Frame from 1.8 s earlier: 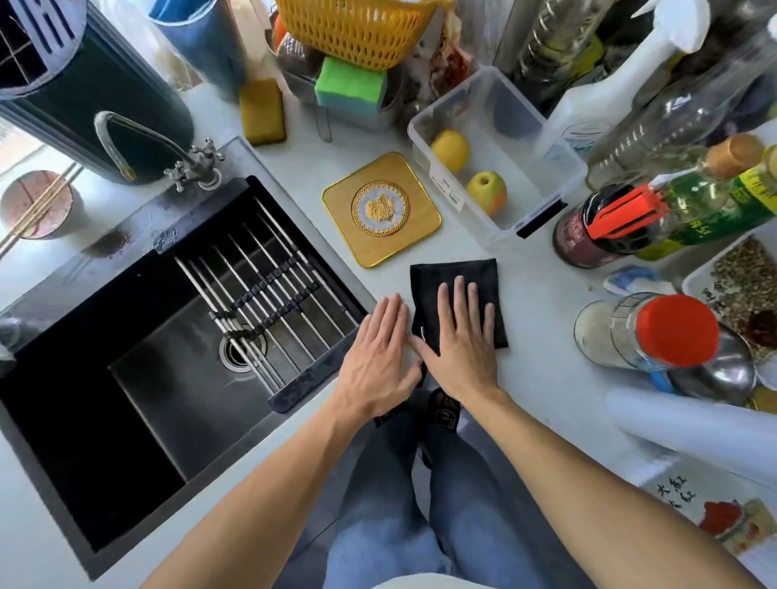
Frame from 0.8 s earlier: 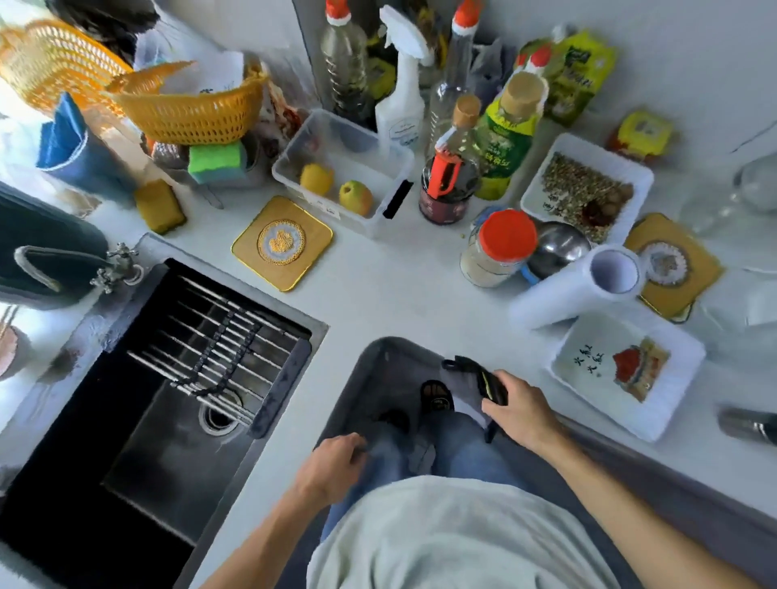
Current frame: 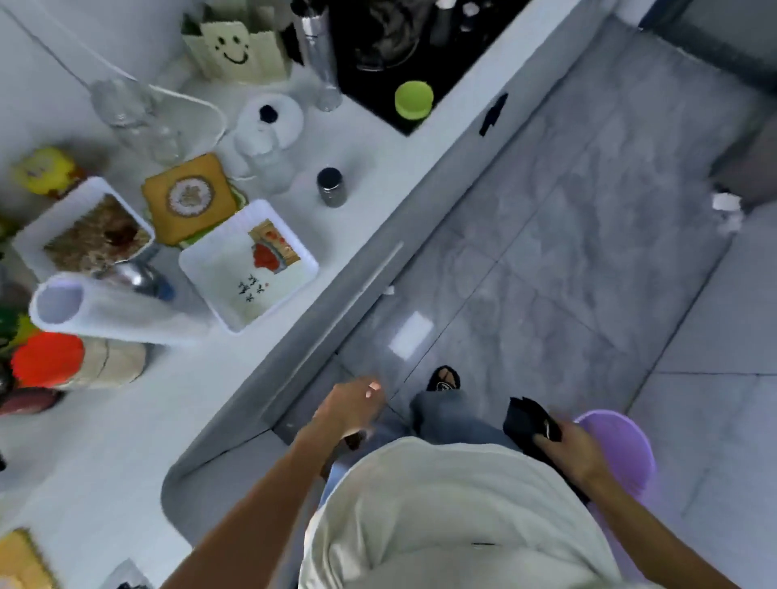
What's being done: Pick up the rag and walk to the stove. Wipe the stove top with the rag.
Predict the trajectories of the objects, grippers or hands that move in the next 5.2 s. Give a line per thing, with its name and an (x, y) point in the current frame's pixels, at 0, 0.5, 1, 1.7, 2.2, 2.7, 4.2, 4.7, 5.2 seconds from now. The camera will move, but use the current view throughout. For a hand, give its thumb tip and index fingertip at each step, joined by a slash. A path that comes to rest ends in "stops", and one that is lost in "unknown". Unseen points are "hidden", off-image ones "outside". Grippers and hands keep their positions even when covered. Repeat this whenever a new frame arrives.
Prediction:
black rag with yellow lining: (537, 435) (603, 350) (658, 294) (749, 147) (735, 43) (766, 2) outside outside outside
left hand: (372, 395)/(373, 402) (414, 341)/(413, 346) (527, 194)/(521, 208) (584, 120)/(575, 136) (589, 62)/(584, 81) outside outside stops
right hand: (537, 442)/(541, 444) (598, 344)/(601, 346) (661, 298)/(659, 298) (742, 144)/(750, 148) (740, 41)/(741, 38) (773, 1)/outside outside outside outside

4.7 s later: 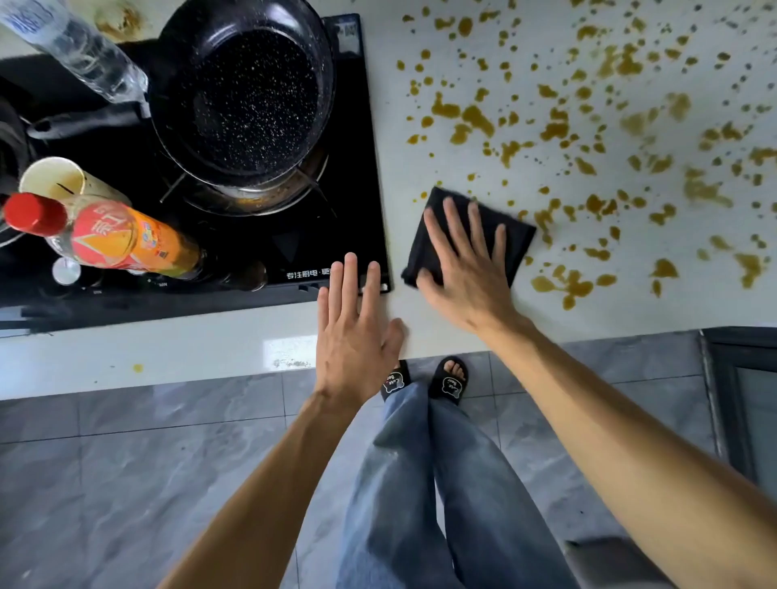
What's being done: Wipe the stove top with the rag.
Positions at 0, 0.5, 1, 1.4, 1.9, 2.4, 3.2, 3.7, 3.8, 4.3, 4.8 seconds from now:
black rag with yellow lining: (469, 245) (476, 232) (447, 270) (493, 303) (521, 307) (538, 271) (617, 294) (564, 237) (565, 258) (532, 224) (516, 219)
left hand: (394, 317)/(366, 263) (393, 317)/(367, 262) (398, 317)/(367, 264) (399, 317)/(369, 264) (402, 317)/(368, 264) (401, 319)/(368, 265) (407, 306)/(382, 255) (449, 262)/(442, 222) stops
right hand: (426, 273)/(434, 212) (427, 247)/(438, 196) (412, 294)/(403, 246) (447, 321)/(458, 269) (475, 324)/(488, 271) (490, 289)/(509, 236) (563, 311)/(581, 259) (515, 250)/(535, 201) (518, 277)/(529, 224) (488, 243)/(499, 190) (471, 237)/(484, 187)

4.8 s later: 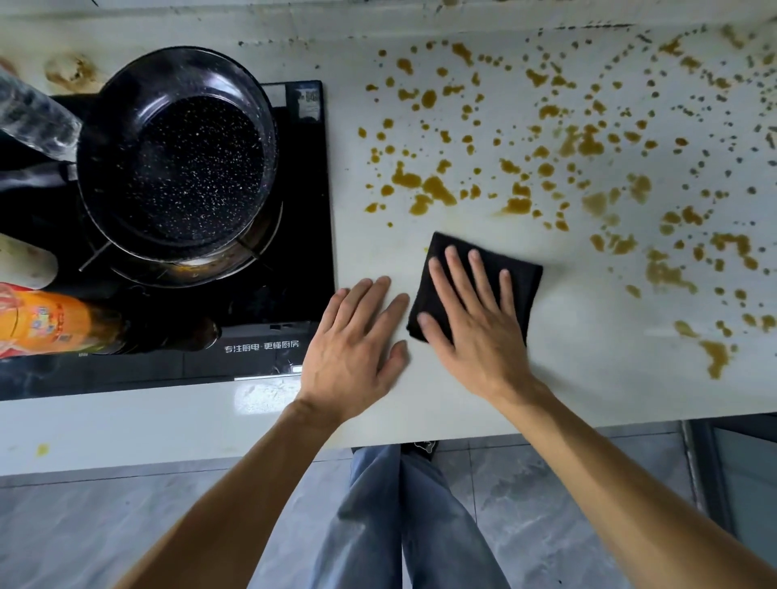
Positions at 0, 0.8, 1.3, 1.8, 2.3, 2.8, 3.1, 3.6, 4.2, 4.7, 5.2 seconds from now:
black rag with yellow lining: (476, 296) (435, 246) (412, 232) (428, 222) (440, 206) (466, 181) (508, 224) (531, 223) (507, 157) (489, 140) (446, 126)
left hand: (398, 337)/(396, 292) (356, 294)/(344, 251) (352, 296)/(342, 249) (351, 295)/(342, 251) (352, 296)/(343, 251) (353, 296)/(344, 252) (354, 296)/(344, 252) (354, 298)/(342, 252) stops
right hand: (428, 313)/(443, 260) (387, 264)/(400, 211) (368, 254)/(369, 205) (384, 239)/(386, 191) (395, 215)/(410, 170) (421, 183)/(441, 141) (462, 232)/(475, 189) (484, 232)/(495, 187) (462, 162)/(477, 119) (446, 145)/(458, 103) (404, 138)/(413, 92)

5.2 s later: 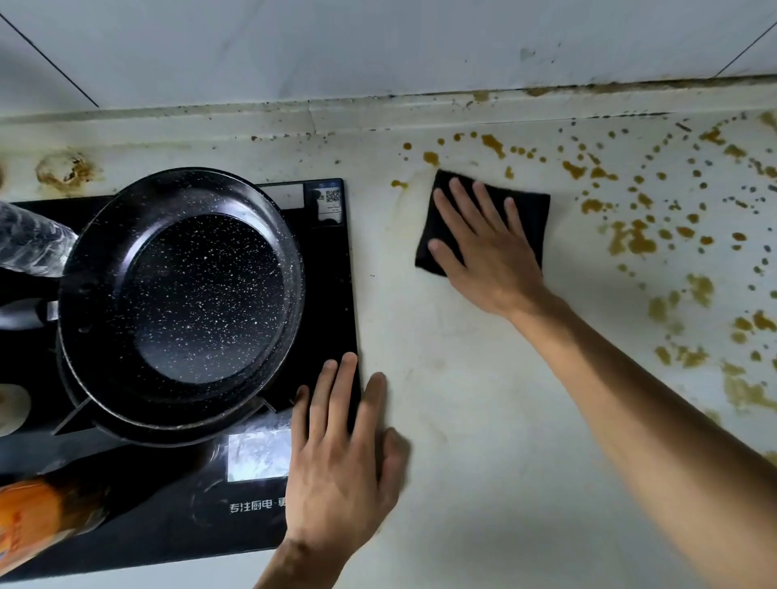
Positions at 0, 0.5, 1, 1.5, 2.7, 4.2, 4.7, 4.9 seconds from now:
black rag with yellow lining: (483, 228) (429, 251) (418, 224) (457, 219) (565, 220) (716, 403) (707, 473) (694, 473)
left hand: (386, 434)/(372, 375) (386, 435)/(372, 376) (386, 440)/(374, 378) (387, 441)/(373, 381) (385, 439)/(371, 379) (585, 424)/(578, 366) (593, 423)/(577, 366) (585, 423)/(575, 367)
right hand: (436, 241)/(444, 191) (384, 270)/(381, 219) (372, 238)/(373, 190) (410, 234)/(415, 184) (516, 224)/(532, 179) (657, 398)/(678, 347) (692, 436)/(715, 391) (679, 408)/(695, 399)

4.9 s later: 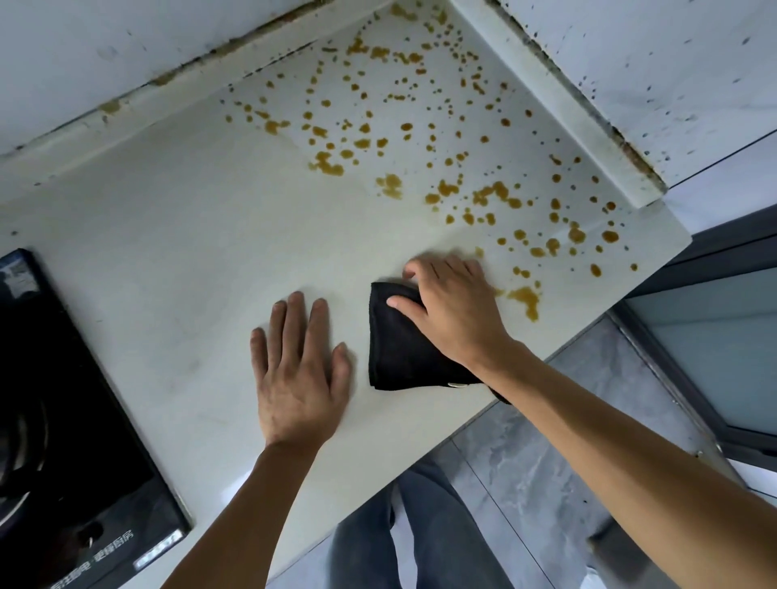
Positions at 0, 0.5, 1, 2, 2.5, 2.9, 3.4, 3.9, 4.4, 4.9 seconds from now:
black rag with yellow lining: (430, 335) (425, 259) (423, 337) (481, 320) (514, 304) (487, 270) (582, 242) (573, 224) (581, 231) (564, 221)
left hand: (333, 345)/(311, 304) (334, 345)/(312, 303) (334, 344)/(312, 304) (333, 347)/(314, 305) (333, 347)/(315, 306) (335, 347)/(314, 308) (449, 326)/(430, 289) stops
right hand: (395, 294)/(416, 277) (402, 302)/(417, 279) (383, 342)/(394, 294) (440, 319)/(458, 273) (478, 309)/(491, 264) (453, 275)/(467, 231) (552, 241)/(573, 203) (542, 226)/(562, 186) (549, 237)/(562, 193) (534, 224)/(548, 182)

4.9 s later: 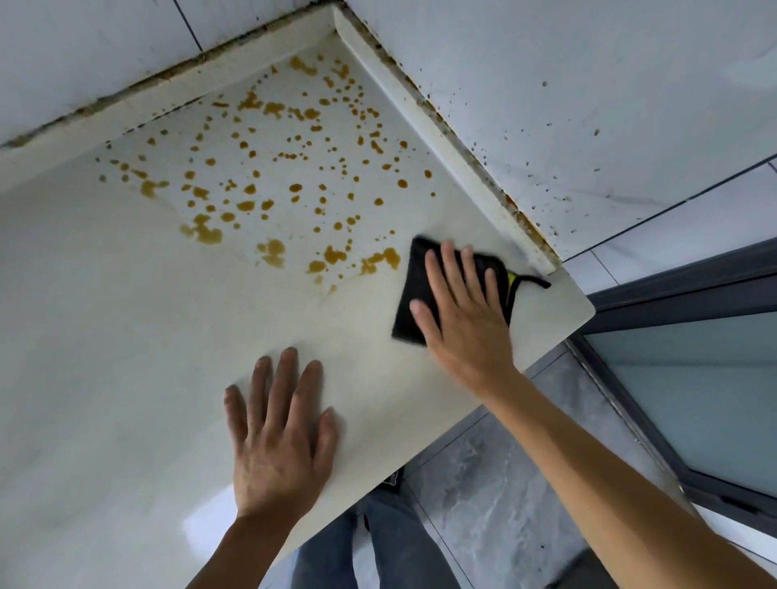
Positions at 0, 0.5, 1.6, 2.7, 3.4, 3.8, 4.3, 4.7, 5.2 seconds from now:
black rag with yellow lining: (453, 294) (405, 329) (361, 284) (341, 317) (343, 316) (315, 313) (271, 249) (403, 285) (338, 324)
left hand: (323, 412)/(306, 368) (323, 410)/(306, 365) (321, 405)/(282, 361) (310, 399)/(257, 366) stops
right hand: (420, 298)/(439, 251) (370, 341)/(385, 288) (332, 302)/(335, 250) (304, 313)/(300, 267) (307, 255)/(319, 245) (300, 244)/(300, 231) (233, 89)/(241, 112) (439, 193)/(447, 191) (292, 332)/(295, 307)

